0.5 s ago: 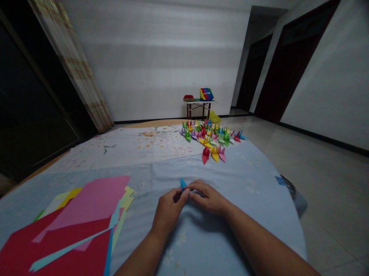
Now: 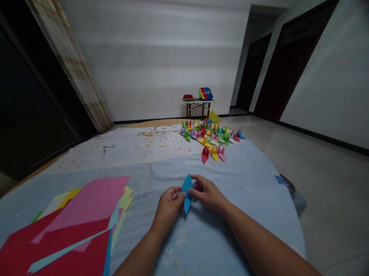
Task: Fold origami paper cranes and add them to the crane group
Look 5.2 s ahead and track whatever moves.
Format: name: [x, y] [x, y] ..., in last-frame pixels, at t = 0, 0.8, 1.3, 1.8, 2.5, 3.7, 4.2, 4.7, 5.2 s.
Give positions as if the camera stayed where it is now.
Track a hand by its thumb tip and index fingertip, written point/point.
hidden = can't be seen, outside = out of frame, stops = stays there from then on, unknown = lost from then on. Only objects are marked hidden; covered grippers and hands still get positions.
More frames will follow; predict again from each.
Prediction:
blue origami crane: [187, 193] [190, 198] stops
left hand: [188, 192]/[186, 192] [187, 201]/[186, 194] [187, 202]/[186, 192] [187, 201]/[189, 194] [185, 205]/[191, 203] [188, 204]/[194, 200] [190, 205]/[191, 206] [191, 208]/[191, 205] [194, 219]/[192, 205]
right hand: [189, 191]/[189, 178] [192, 195]/[190, 189] [194, 197]/[193, 195] [197, 199]/[195, 197] [200, 200]/[192, 200] [196, 202]/[193, 199] [197, 202]/[193, 200] [195, 203]/[193, 199] [193, 206]/[193, 197]

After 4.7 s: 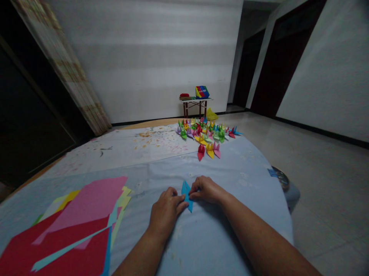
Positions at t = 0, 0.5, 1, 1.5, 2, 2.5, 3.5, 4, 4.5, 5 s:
left hand: [186, 204]/[187, 201] [190, 213]/[187, 201] [192, 207]/[187, 199] [185, 200]/[185, 195] [184, 194]/[185, 193] [180, 190]/[183, 195] [182, 186]/[186, 185] [188, 192]/[193, 190] [187, 190]/[194, 191] [186, 189]/[192, 197]
right hand: [191, 199]/[189, 195] [189, 201]/[188, 193] [189, 189]/[192, 189] [188, 192]/[191, 189] [188, 194]/[191, 189] [188, 185]/[193, 191] [186, 183]/[186, 186] [188, 180]/[187, 183] [188, 181]/[185, 182] [187, 185]/[186, 185]

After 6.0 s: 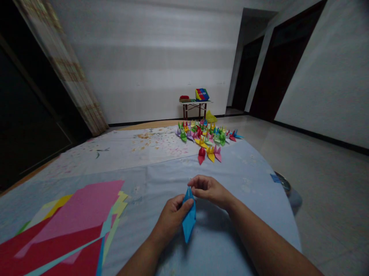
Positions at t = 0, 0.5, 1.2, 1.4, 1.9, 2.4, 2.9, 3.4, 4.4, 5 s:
left hand: [194, 200]/[194, 208] [194, 200]/[194, 208] [194, 201]/[195, 207] [193, 199]/[194, 206] [193, 199]/[193, 208] [193, 199]/[193, 206] [192, 196]/[194, 197] [188, 194]/[191, 194] [186, 194]/[188, 191] [186, 194]/[188, 191]
right hand: [192, 193]/[190, 187] [191, 194]/[188, 188] [192, 194]/[190, 189] [193, 192]/[191, 189] [193, 192]/[192, 189] [191, 195]/[192, 190] [194, 193]/[192, 192] [191, 193]/[189, 191] [189, 195]/[189, 193] [190, 195]/[190, 195]

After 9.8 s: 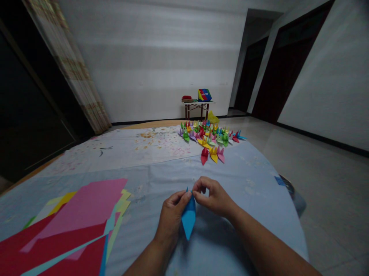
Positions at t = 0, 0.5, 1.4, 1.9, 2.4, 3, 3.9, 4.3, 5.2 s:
blue origami crane: [189, 213] [187, 214] [189, 209] [193, 207] [189, 203] [192, 197] [188, 194] [192, 192] [194, 194]
left hand: [192, 194]/[193, 193] [192, 195]/[192, 196] [190, 193]/[191, 194] [189, 193]/[193, 193] [189, 192]/[191, 192] [188, 192]/[190, 189] [190, 191]/[193, 199] [195, 195]/[198, 202] [197, 197]/[196, 208]
right hand: [195, 194]/[195, 195] [196, 196]/[195, 197] [196, 188]/[195, 190] [195, 191]/[195, 192] [196, 183]/[195, 189] [193, 189]/[196, 192] [194, 186]/[194, 188] [196, 181]/[196, 191] [195, 183]/[200, 190]

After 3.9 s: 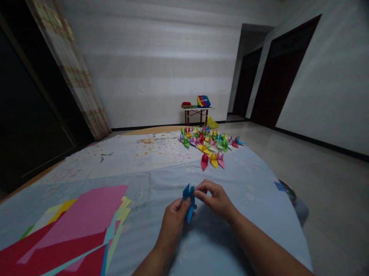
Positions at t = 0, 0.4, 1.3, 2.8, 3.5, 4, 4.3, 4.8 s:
blue origami crane: [189, 200] [193, 198] [196, 200] [197, 202] stops
left hand: [191, 197]/[194, 205] [196, 201]/[199, 208] [199, 203]/[198, 215] [199, 204]/[198, 216] [199, 205]/[198, 221] stops

